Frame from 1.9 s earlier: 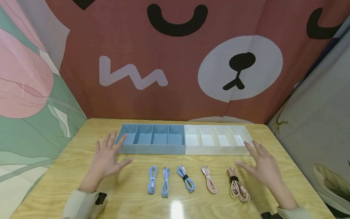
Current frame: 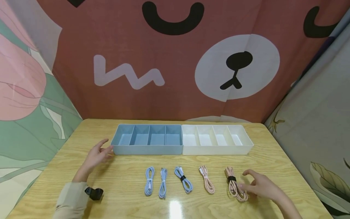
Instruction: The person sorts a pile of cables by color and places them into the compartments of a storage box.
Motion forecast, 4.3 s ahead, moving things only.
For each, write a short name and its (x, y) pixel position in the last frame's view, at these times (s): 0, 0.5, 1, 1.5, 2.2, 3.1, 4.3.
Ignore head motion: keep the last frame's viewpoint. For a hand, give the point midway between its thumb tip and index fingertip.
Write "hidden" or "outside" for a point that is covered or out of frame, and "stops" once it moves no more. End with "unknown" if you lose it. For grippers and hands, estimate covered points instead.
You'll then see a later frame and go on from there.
pink cable with black strap: (235, 184) (234, 184) (235, 184) (234, 183) (232, 179) (226, 167) (223, 149)
right hand: (242, 181) (236, 187) (238, 188) (238, 187) (238, 182) (231, 169) (229, 151)

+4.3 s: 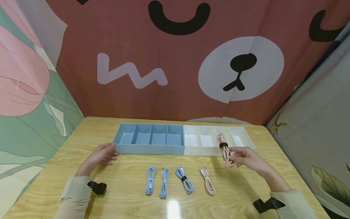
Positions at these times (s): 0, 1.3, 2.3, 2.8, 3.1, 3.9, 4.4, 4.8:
pink cable with black strap: (225, 150) (218, 137) (207, 131) (200, 132) (198, 132) (189, 139) stops
right hand: (231, 153) (223, 139) (211, 133) (204, 134) (202, 134) (202, 135) (203, 137) (206, 139)

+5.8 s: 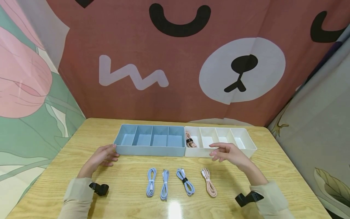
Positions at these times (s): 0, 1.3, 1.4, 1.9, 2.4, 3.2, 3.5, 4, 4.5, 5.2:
pink cable with white tie: (209, 182) (209, 182) (209, 182) (209, 182) (209, 183) (209, 183) (209, 184) (210, 182) (211, 180) (211, 171)
right hand: (213, 150) (212, 165) (211, 166) (210, 172) (207, 175) (208, 176) (208, 176) (210, 177) (211, 174) (212, 165)

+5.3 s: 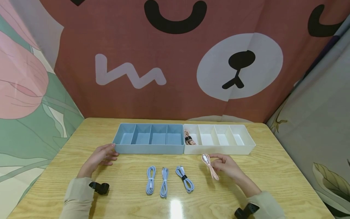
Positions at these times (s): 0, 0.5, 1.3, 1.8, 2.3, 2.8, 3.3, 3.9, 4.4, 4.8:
pink cable with white tie: (210, 167) (212, 159) (215, 144) (214, 134) (213, 133) (207, 138) stops
right hand: (212, 161) (213, 153) (217, 139) (216, 130) (217, 128) (219, 131) (218, 134) (219, 139) (216, 146) (211, 150)

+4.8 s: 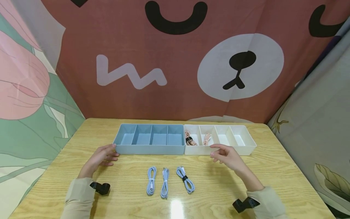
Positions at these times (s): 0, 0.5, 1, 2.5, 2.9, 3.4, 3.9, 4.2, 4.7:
blue cable with black strap: (185, 179) (185, 179) (185, 179) (186, 178) (186, 177) (185, 175) (186, 171) (186, 168) (186, 160)
right hand: (212, 150) (202, 159) (195, 169) (192, 184) (193, 181) (194, 178) (195, 174) (195, 172) (195, 165)

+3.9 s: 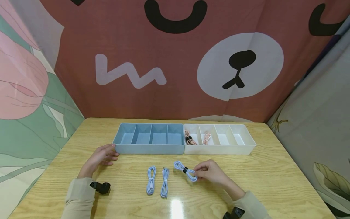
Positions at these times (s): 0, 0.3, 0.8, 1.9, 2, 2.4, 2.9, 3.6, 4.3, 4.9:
blue cable with black strap: (186, 171) (185, 167) (186, 159) (186, 144) (186, 143) (184, 139) (182, 134) (177, 132) (179, 138) (179, 138)
right hand: (195, 174) (195, 171) (195, 164) (194, 149) (194, 148) (193, 144) (190, 139) (185, 136) (184, 137) (184, 141)

